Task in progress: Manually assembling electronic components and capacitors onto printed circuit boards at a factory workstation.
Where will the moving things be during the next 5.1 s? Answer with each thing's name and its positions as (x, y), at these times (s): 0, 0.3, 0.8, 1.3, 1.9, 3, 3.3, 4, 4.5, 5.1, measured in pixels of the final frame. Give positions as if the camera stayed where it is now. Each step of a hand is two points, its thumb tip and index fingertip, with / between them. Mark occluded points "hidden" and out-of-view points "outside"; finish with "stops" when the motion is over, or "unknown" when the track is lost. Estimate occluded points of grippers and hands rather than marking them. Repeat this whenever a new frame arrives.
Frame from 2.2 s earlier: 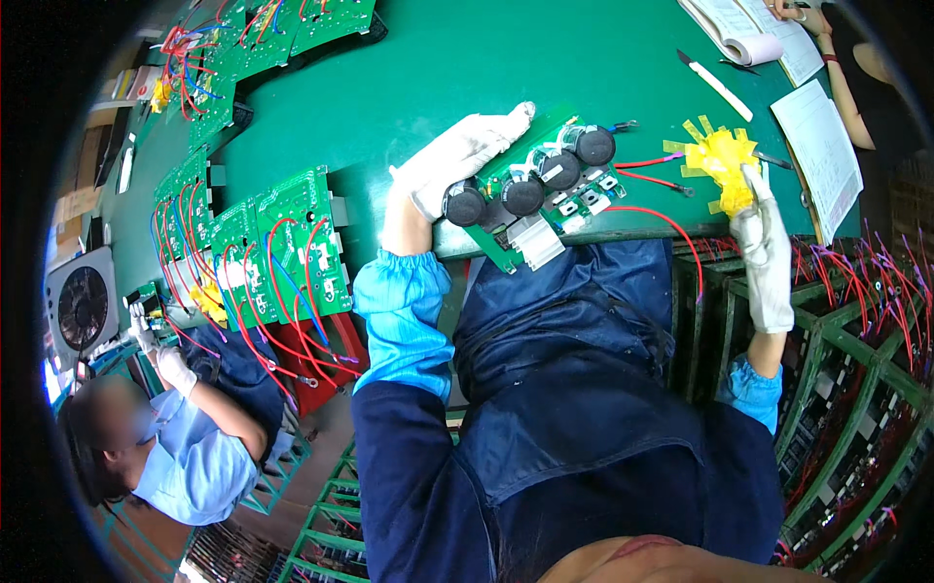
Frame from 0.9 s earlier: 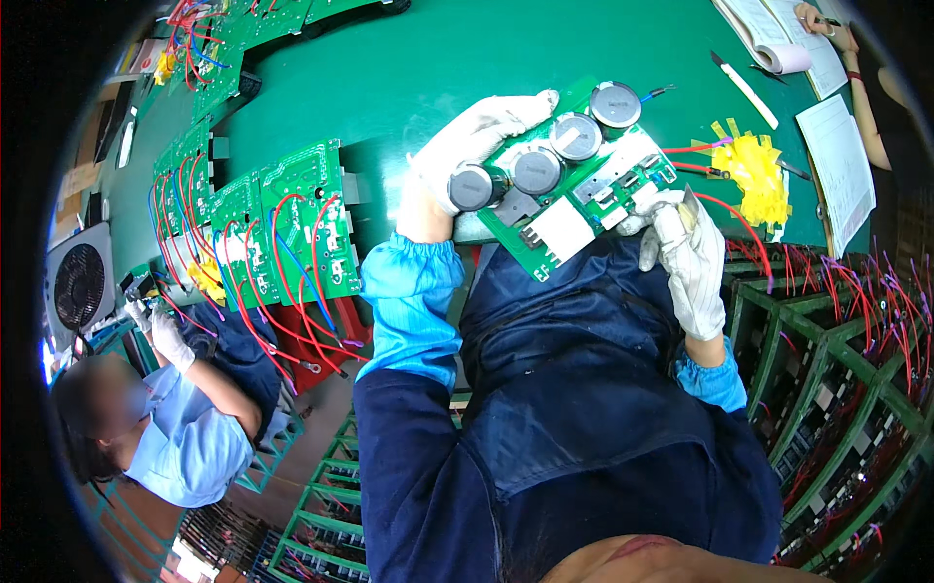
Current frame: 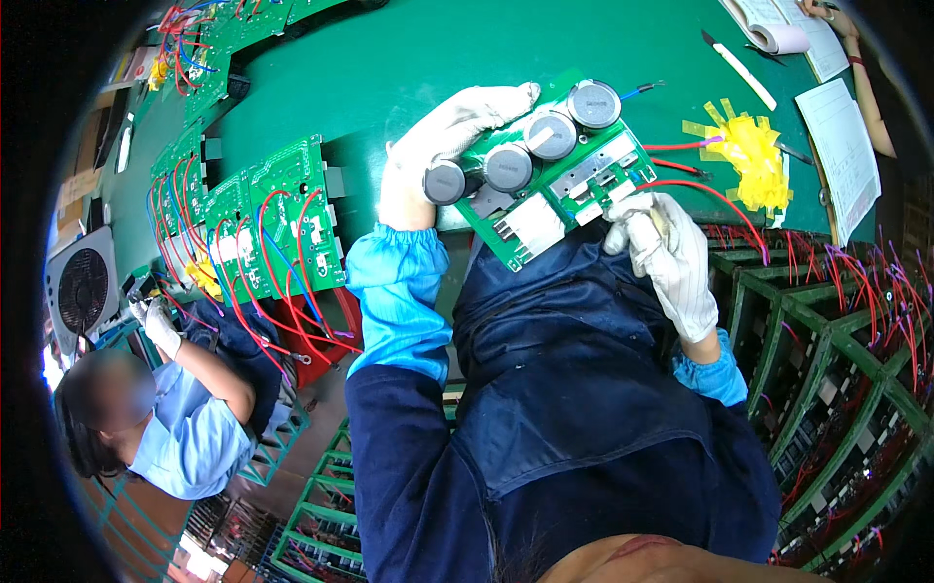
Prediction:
green circuit board with four black capacitors: (549, 175) (548, 175) (534, 163) (537, 156) (550, 148) (555, 157) stops
small wooden-handled brush: (657, 219) (597, 230) (580, 223) (602, 238) (659, 183) (641, 186) (623, 186) (623, 184) (620, 187) (613, 187)
left hand: (493, 130)/(520, 104) (487, 128)/(508, 102) (385, 120)/(424, 106) (435, 28)/(442, 37) (507, 123)/(523, 90) (526, 144)/(541, 117) (530, 138)/(543, 109) stops
right hand: (628, 219)/(619, 213) (612, 253)/(610, 234) (594, 242)/(594, 229) (609, 254)/(607, 228) (671, 202)/(661, 174) (672, 200)/(652, 170) (653, 197)/(638, 171) stops

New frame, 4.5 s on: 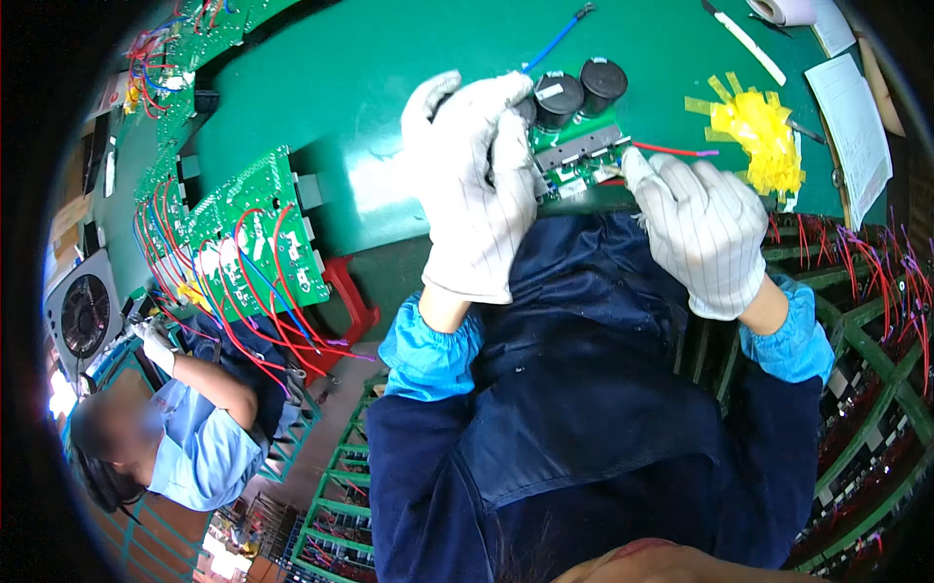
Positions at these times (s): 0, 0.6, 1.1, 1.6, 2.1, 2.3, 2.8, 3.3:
small wooden-handled brush: (616, 172) (608, 171) (610, 170) (607, 151) (645, 147) (654, 150) (638, 154) (644, 157)
left hand: (517, 116)/(526, 83) (513, 122)/(522, 86) (510, 128)/(525, 97) (514, 132)/(527, 97) (513, 131)/(525, 97) (505, 131)/(524, 92) (500, 135)/(515, 94) (507, 146)/(501, 112)
right hand: (653, 186)/(642, 157) (651, 185)/(636, 160) (659, 177)/(643, 155) (652, 175)/(644, 158) (684, 163)/(668, 144) (693, 159)/(676, 137) (674, 161)/(659, 141) (695, 167)/(664, 140)

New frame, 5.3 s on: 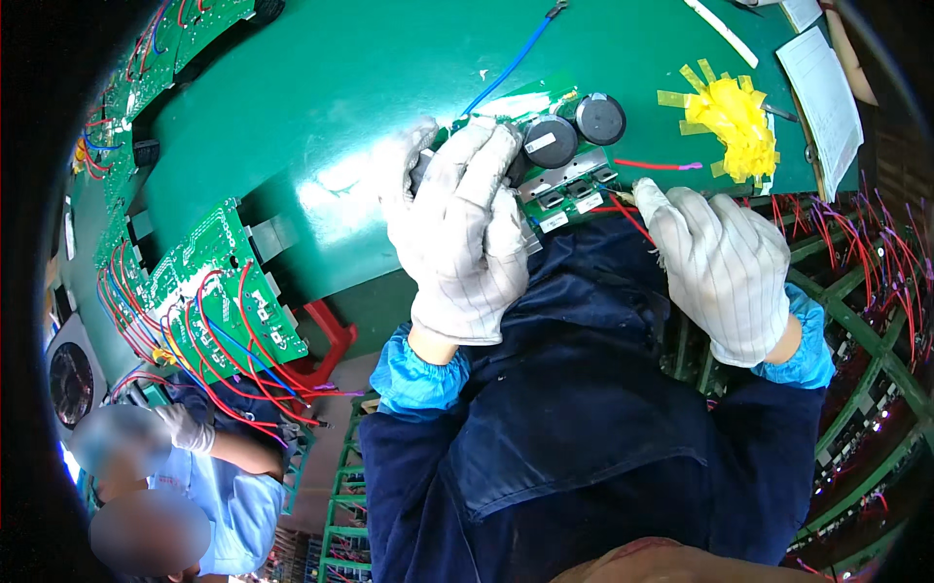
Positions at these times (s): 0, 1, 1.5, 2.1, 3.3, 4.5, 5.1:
small wooden-handled brush: (628, 198) (628, 207) (621, 214) (631, 224) (618, 195) (611, 195) (604, 193)
left hand: (508, 182)/(511, 135) (505, 200)/(515, 147) (507, 191)/(510, 143) (504, 195)/(512, 143) (500, 193)/(503, 139) (494, 176)/(507, 136) (484, 185)/(501, 138)
right hand: (665, 218)/(658, 195) (670, 237)/(652, 194) (664, 236)/(642, 206) (632, 249)/(633, 213) (674, 207)/(633, 181) (642, 202)/(635, 185) (630, 211)/(633, 199)

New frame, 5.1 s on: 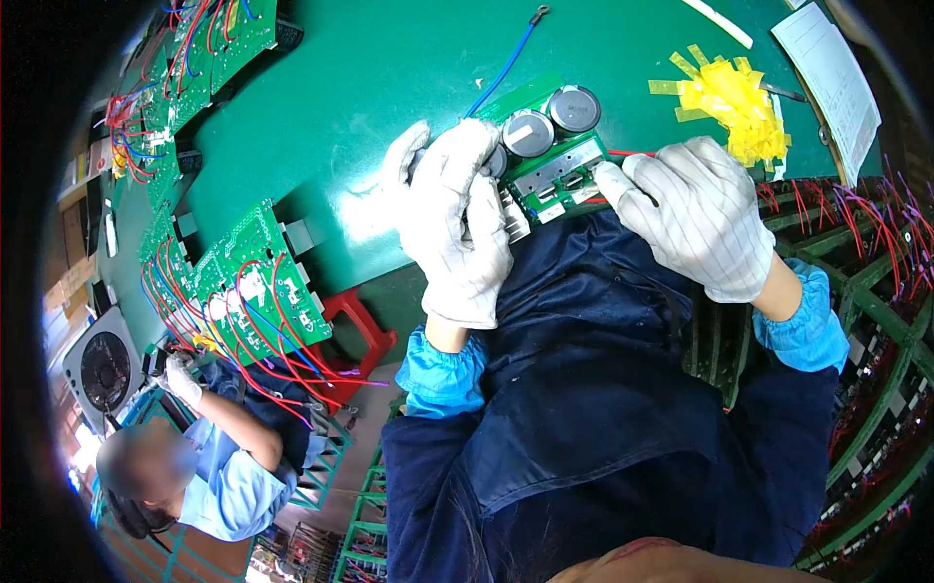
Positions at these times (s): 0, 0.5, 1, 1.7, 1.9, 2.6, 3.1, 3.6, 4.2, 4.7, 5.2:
small wooden-handled brush: (595, 181) (599, 185) (672, 153) (668, 153) (666, 152) (659, 141) (551, 161) (547, 170) (550, 179) (553, 176) (598, 139)
left hand: (480, 180)/(491, 136) (484, 176)/(492, 133) (480, 140)/(486, 107) (469, 134)/(473, 103) (472, 140)/(476, 108) (474, 154)/(481, 122) (488, 168)/(479, 128) (497, 171)/(494, 134) (483, 171)/(497, 135) (421, 188)/(410, 143) (380, 218)/(394, 169)
right hand: (624, 197)/(624, 184) (632, 200)/(633, 192) (700, 165)/(695, 139) (690, 166)/(688, 139) (688, 164)/(685, 137) (685, 154)/(678, 128) (590, 167)/(581, 154) (600, 171)/(582, 160) (594, 180)/(579, 167) (599, 177)/(580, 164) (577, 153)/(585, 91)

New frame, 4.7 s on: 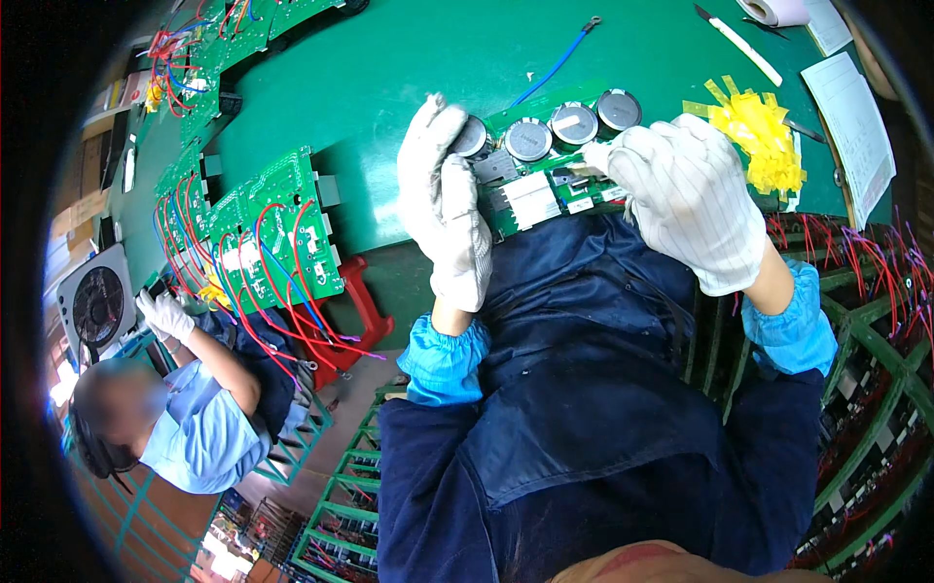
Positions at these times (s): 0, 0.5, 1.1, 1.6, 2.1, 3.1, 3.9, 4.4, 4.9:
green circuit board with four black capacitors: (555, 163) (549, 166) (482, 117) (426, 142) (190, 270) (537, 156) (528, 147) (534, 147) (541, 149)
small wooden-handled brush: (584, 169) (628, 144) (581, 129) (653, 107) (666, 118) (689, 137) (679, 137) (672, 131) (687, 150)
left hand: (460, 159)/(457, 116) (416, 180)/(433, 142) (411, 115)/(421, 4) (320, 120)/(323, 59) (155, 340)/(118, 308) (436, 168)/(423, 125) (424, 168)/(404, 131) (433, 160)/(409, 116) (448, 155)/(418, 113)
right hand: (626, 177)/(611, 162) (607, 154)/(622, 99) (557, 152)/(546, 138) (648, 150)/(612, 108) (425, 223)/(416, 189) (671, 180)/(638, 143) (643, 174)/(627, 119) (642, 153)/(628, 110) (696, 190)/(704, 128)

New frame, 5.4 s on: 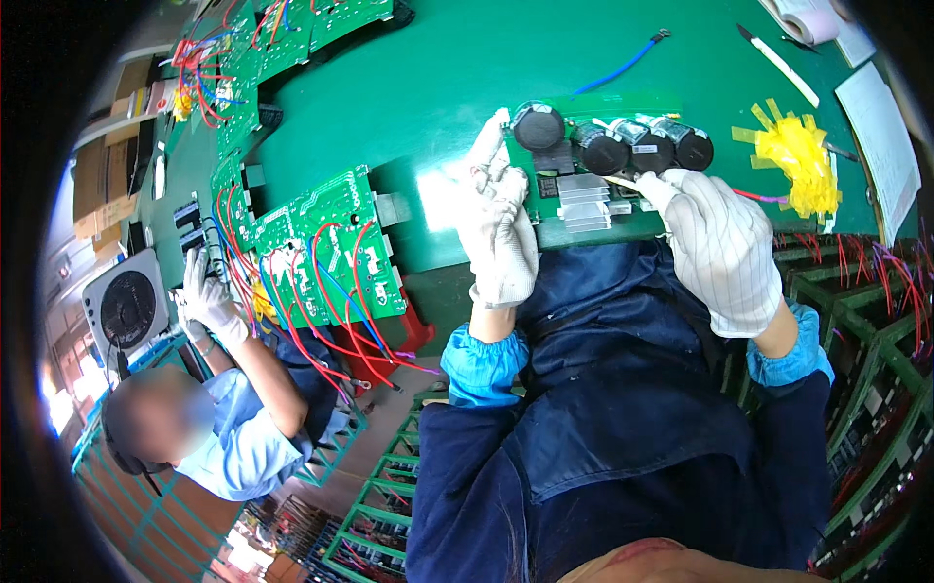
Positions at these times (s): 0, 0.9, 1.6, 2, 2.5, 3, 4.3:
green circuit board with four black capacitors: (604, 171) (605, 166) (610, 173) (593, 166) (597, 159) (604, 155) (606, 151)
small wooden-handled brush: (626, 184) (627, 185) (635, 195) (630, 184) (651, 190) stops
left hand: (514, 176)/(485, 124) (521, 176)/(496, 129) (529, 179)/(490, 126) (514, 176)/(479, 125) (529, 177)/(502, 119) (527, 166)/(508, 113) (536, 164)/(514, 112)
right hand: (666, 208)/(654, 177) (671, 213)/(650, 184) (682, 227)/(659, 189) (694, 225)/(659, 185) (725, 220)/(685, 180) (725, 221)/(682, 183) (689, 200)/(663, 176)

